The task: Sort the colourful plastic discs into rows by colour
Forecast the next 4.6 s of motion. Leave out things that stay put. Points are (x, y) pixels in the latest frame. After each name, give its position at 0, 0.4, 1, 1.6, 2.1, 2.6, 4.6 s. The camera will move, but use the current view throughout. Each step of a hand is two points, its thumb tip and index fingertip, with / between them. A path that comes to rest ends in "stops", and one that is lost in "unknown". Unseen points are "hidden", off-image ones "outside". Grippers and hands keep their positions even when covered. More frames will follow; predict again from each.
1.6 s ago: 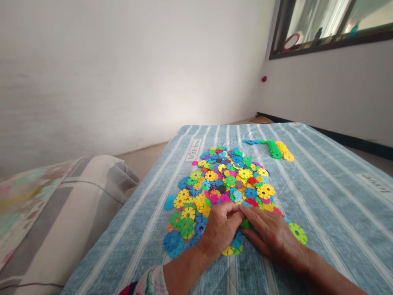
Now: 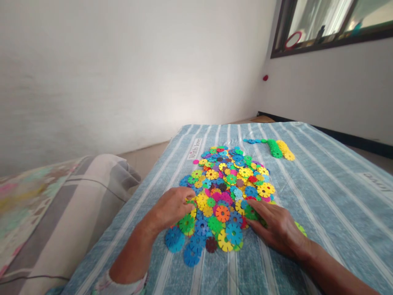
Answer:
green plastic disc: (187, 225) (188, 226) (184, 223) (245, 208) (245, 207) (244, 208) (274, 152)
green plastic disc: (251, 213) (251, 214) (252, 212) (249, 212) (246, 210) (245, 211) (274, 150)
left hand: (190, 205)/(195, 205) (183, 225)/(184, 223) (182, 230)/(184, 229) (243, 205)/(244, 214) (249, 212)/(252, 214) (245, 211)/(250, 206) (243, 211)/(245, 214)
right hand: (250, 219)/(246, 204) (250, 220)/(246, 204) (251, 220)/(247, 203) (245, 223)/(244, 204) (241, 219)/(243, 207) (250, 211)/(250, 216) (279, 174)/(277, 172)

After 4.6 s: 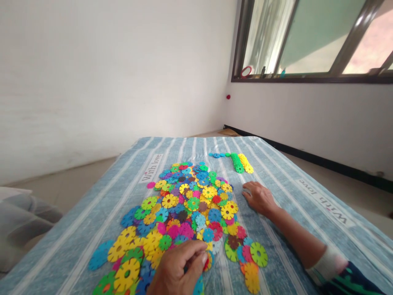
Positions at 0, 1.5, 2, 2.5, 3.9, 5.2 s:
right hand: (244, 193)/(242, 190) (247, 173)/(249, 165) (246, 171)/(248, 165) (247, 173)/(251, 166) (237, 215)/(234, 211) (239, 216)/(235, 212)

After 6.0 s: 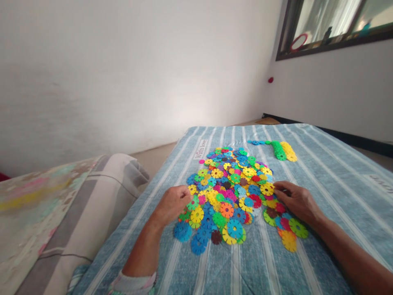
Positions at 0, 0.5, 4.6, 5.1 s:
left hand: (193, 197)/(189, 202) (188, 201)/(184, 203) (181, 214)/(185, 211) (185, 218)/(186, 212)
right hand: (276, 191)/(273, 189) (276, 192)/(272, 189) (281, 189)/(280, 192) (282, 189)/(281, 191)

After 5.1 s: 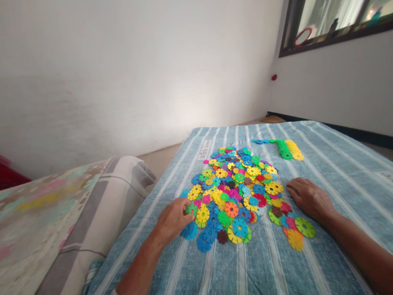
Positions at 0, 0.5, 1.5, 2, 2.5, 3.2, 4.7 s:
green plastic disc: (192, 211) (222, 194) (279, 161) (284, 150) (288, 155) stops
orange plastic disc: (232, 209) (232, 209) hidden hidden hidden (231, 208) (193, 213)
left hand: (191, 216)/(192, 211) (201, 200)/(197, 205) (239, 195)/(240, 198) unknown
right hand: (288, 188)/(286, 190) (286, 187)/(284, 190) (283, 162)/(279, 163) (290, 150)/(285, 149) (293, 155)/(290, 150) (282, 190)/(280, 192) (250, 211)/(248, 211)

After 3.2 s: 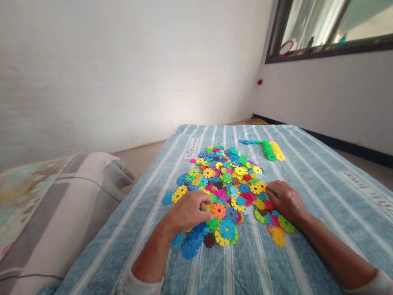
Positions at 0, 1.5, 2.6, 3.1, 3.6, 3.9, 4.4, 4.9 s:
orange plastic disc: (219, 211) (177, 220) stops
left hand: (211, 217)/(213, 209) (218, 201)/(221, 203) (195, 197)/(201, 198) (197, 201)/(197, 203) (208, 207)/(209, 208) (200, 206)/(199, 211) (203, 205)/(204, 206) (186, 190)/(190, 183)
right hand: (267, 191)/(265, 193) (238, 214)/(236, 213) (247, 206)/(243, 203) (249, 203)/(245, 201) stops

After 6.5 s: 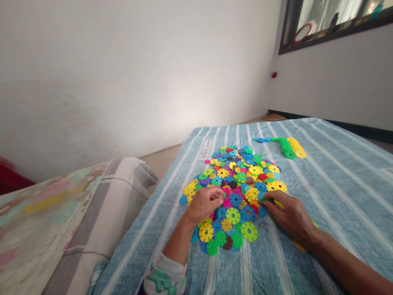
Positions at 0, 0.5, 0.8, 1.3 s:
small green plastic disc: hidden (214, 203) (214, 203) (218, 189)
left hand: (218, 200)/(221, 198) (213, 211)/(216, 206) (212, 210)/(214, 204) (216, 190)/(215, 189)

